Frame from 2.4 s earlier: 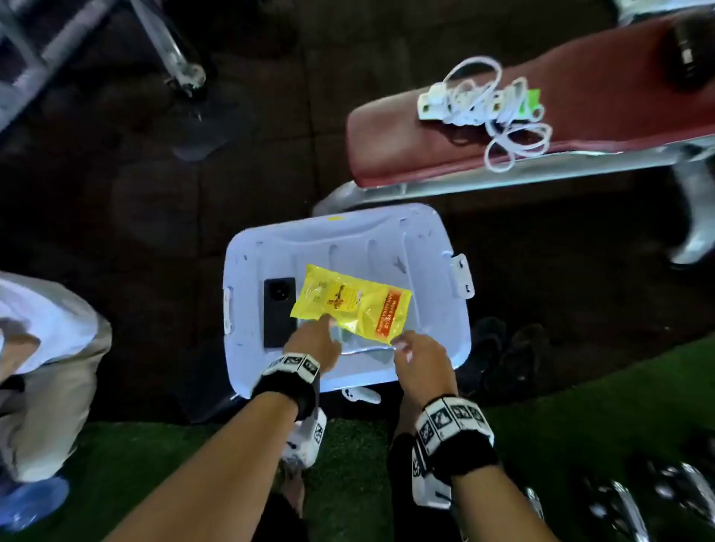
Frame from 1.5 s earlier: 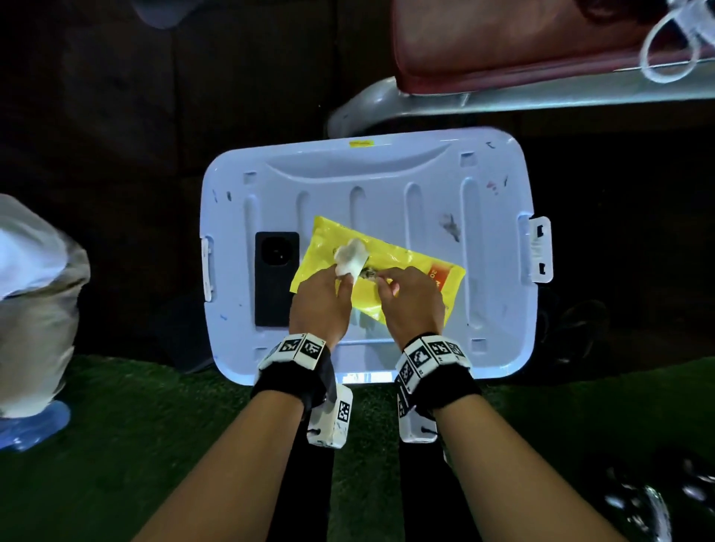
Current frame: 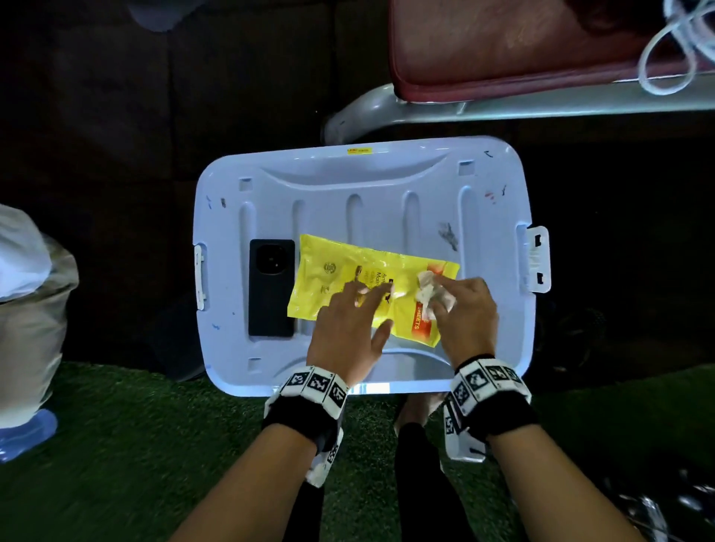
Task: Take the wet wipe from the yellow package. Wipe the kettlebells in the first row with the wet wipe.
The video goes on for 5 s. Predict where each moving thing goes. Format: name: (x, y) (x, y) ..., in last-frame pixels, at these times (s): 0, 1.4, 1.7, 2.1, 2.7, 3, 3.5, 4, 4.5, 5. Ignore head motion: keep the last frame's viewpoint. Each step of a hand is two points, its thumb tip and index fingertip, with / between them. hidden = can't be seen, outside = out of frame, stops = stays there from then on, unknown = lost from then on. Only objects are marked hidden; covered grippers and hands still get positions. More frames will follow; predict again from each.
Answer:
white wet wipe: (433, 293) outside outside outside (547, 535) (550, 537) outside (539, 538) (522, 540) outside
small black kettlebell with chrome handle: (544, 515) (544, 515) (544, 515) (538, 510) (538, 511) (539, 518) (533, 536) outside outside outside
left hand: (388, 320)/(386, 282) (532, 532)/(551, 530) (512, 512)/(531, 485) (518, 512)/(548, 491) (520, 511)/(533, 496) (521, 511)/(540, 496) (519, 511)/(537, 489) (517, 513)/(536, 490) (507, 483)/(515, 480) (521, 540)/(528, 539)
right hand: (435, 299)/(432, 280) outside outside outside (551, 540)/(554, 534) outside/(552, 539) outside outside/(548, 540) (524, 540)/outside (520, 541)/outside

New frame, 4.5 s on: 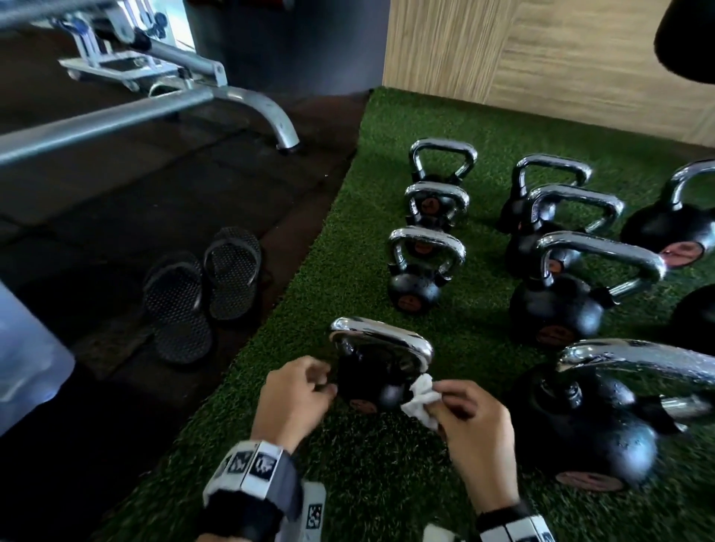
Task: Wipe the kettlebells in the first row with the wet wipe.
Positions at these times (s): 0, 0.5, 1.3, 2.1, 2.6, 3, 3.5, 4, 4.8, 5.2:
white wet wipe: (422, 400) (374, 376) (341, 314) (337, 345) (367, 320) (368, 312) (375, 297) (379, 357) (356, 384) (362, 371)
left hand: (338, 388)/(334, 373) (362, 375)/(377, 367) (332, 319)/(330, 308) (329, 354)/(324, 342) (365, 323)/(358, 318) (369, 319)/(375, 317) (376, 299)/(374, 293) (368, 360)/(371, 348) (350, 379)/(354, 364) (352, 358)/(360, 353)
right hand: (426, 399)/(431, 390) (377, 384)/(379, 374) (387, 378)/(400, 373) (387, 376)/(403, 371) (399, 380)/(398, 360) (383, 365)/(390, 349) (386, 369)/(390, 349) (387, 369)/(392, 348) (404, 372)/(408, 342) (365, 388)/(366, 339)

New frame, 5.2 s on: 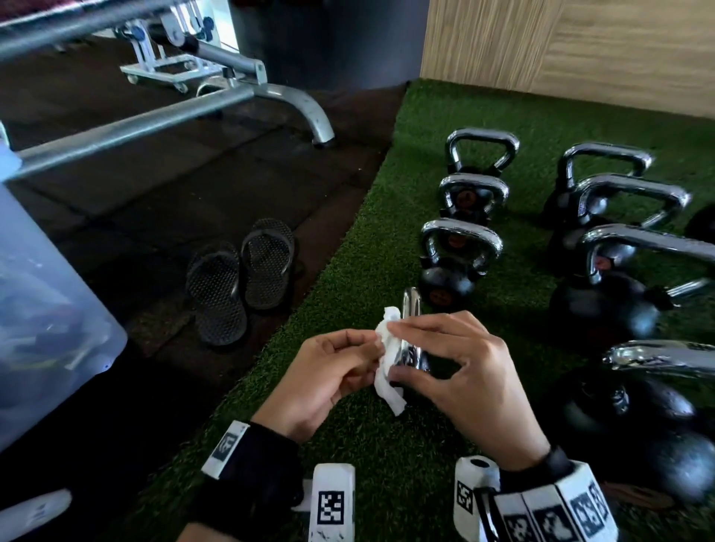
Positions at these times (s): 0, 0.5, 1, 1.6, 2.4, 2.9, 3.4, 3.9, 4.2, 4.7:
white wet wipe: (389, 359) (445, 324) (426, 322) (429, 307) (413, 374) (414, 386) (418, 378) (417, 357) (416, 345) (399, 329)
left hand: (379, 346)/(387, 342) (393, 363)/(396, 324) (422, 396)/(409, 317) (420, 395)/(410, 321) (412, 393)/(412, 350) (414, 398)/(415, 339) (413, 403)/(420, 334) (417, 404)/(420, 366) (415, 403)/(421, 351) (412, 406)/(422, 317)
right hand: (391, 376)/(393, 326) (446, 331)/(451, 311) (424, 321)/(425, 310) (430, 310)/(428, 289) (412, 370)/(416, 354) (413, 378)/(410, 354) (414, 377)/(398, 366) (398, 365)/(394, 348) (402, 347)/(403, 332) (414, 330)/(416, 318)

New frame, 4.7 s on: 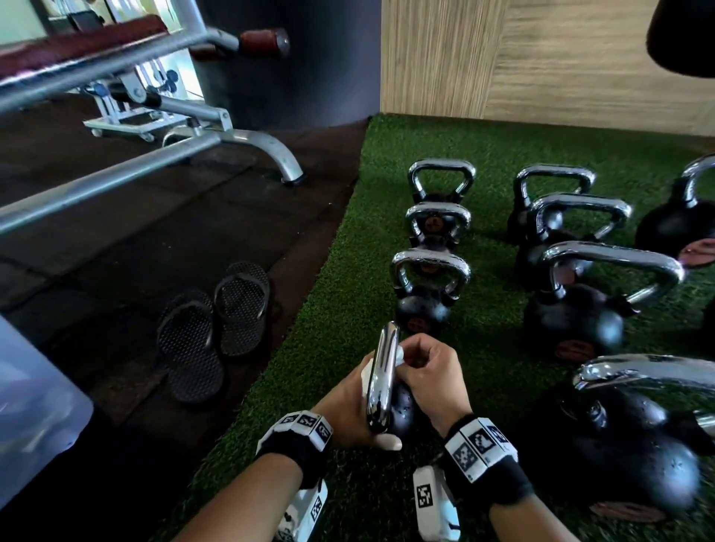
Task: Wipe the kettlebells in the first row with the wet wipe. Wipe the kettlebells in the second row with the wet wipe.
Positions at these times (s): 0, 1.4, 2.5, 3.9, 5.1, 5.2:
white wet wipe: (378, 367) (390, 402) (489, 268) (437, 264) (468, 304) (467, 306)
small black kettlebell with chrome handle: (388, 389) (385, 376) (420, 364) hidden hidden hidden
left hand: (399, 446)/(400, 351) (359, 342)/(408, 337) (349, 286)/(368, 278) (421, 306)/(419, 296) (419, 308)/(421, 290) (410, 314)/(416, 297)
right hand: (393, 365)/(393, 354) (358, 414)/(387, 407) (502, 272)/(483, 248) (457, 260)/(442, 259) (463, 303)/(460, 294) (463, 299)/(463, 292)

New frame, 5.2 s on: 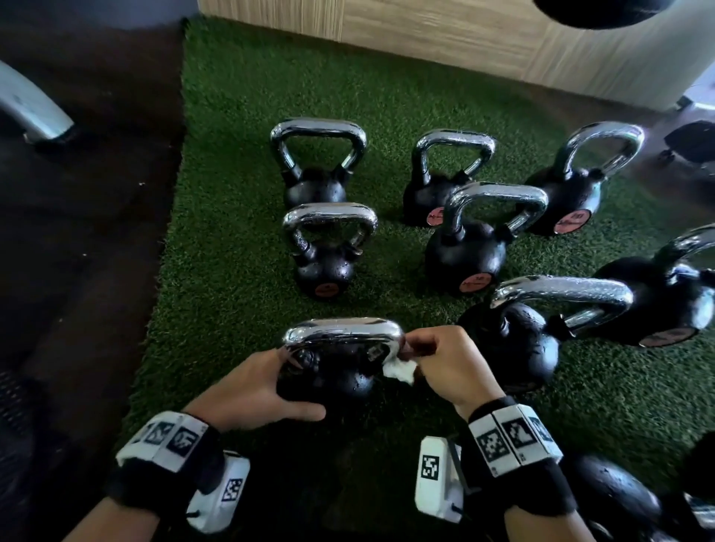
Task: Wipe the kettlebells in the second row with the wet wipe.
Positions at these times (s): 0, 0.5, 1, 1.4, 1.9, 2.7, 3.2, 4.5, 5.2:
white wet wipe: (400, 370) (372, 303) (358, 322) (331, 326) (288, 337) (296, 336) (339, 312) (324, 382) (303, 351)
left hand: (326, 413)/(324, 369) (350, 333)/(355, 252) (358, 336)/(356, 286) (323, 332)/(333, 310) (276, 353)/(281, 329) (291, 346)/(293, 346) (344, 320)/(344, 313) (326, 386)/(328, 374) (294, 363)/(301, 349)
right hand: (393, 359)/(391, 348) (376, 300)/(386, 284) (411, 342)/(401, 313) (353, 373)/(365, 350) (357, 372)/(371, 355) (385, 398)/(389, 384) (343, 364)/(354, 338) (341, 368)/(349, 345) (382, 343)/(387, 326)

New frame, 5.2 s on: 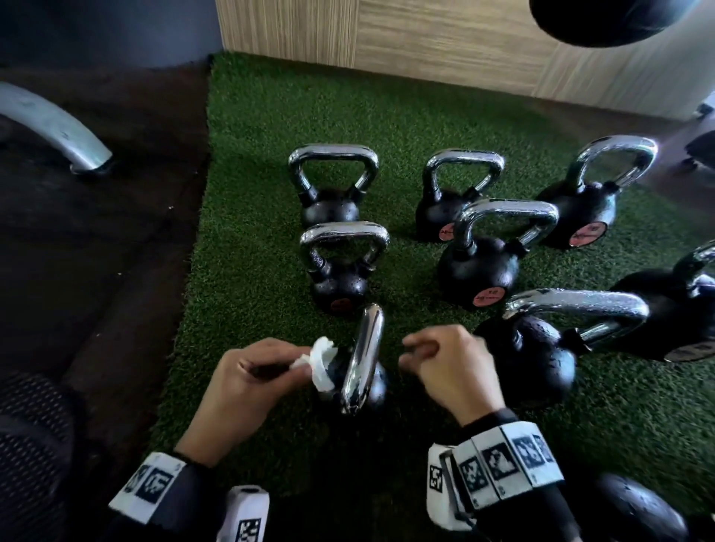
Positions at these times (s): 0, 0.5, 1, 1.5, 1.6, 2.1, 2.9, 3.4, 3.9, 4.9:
white wet wipe: (320, 362) (346, 347) (405, 334) (395, 328) (393, 326) (384, 321) (347, 337) (333, 398) (351, 403) (375, 354)
small black kettlebell with chrome handle: (357, 371) (357, 371) (357, 371) (361, 372) (359, 371) (356, 364) (342, 348) (330, 339) (339, 356) (348, 368)
left hand: (311, 374)/(317, 360) (339, 362)/(344, 337) (323, 418)/(344, 330) (371, 434)/(353, 329) (371, 433)/(352, 329) (368, 426)/(355, 328) (356, 406)/(358, 341) (348, 399)/(341, 380) (349, 427)/(355, 347) (353, 432)/(356, 343)
right hand: (395, 355)/(400, 338) (355, 345)/(355, 313) (406, 328)/(407, 321) (370, 344)/(374, 330) (369, 340)/(375, 328) (374, 317)/(379, 304) (344, 331)/(349, 315) (333, 391)/(339, 372) (344, 387)/(330, 376) (370, 356)/(354, 339)

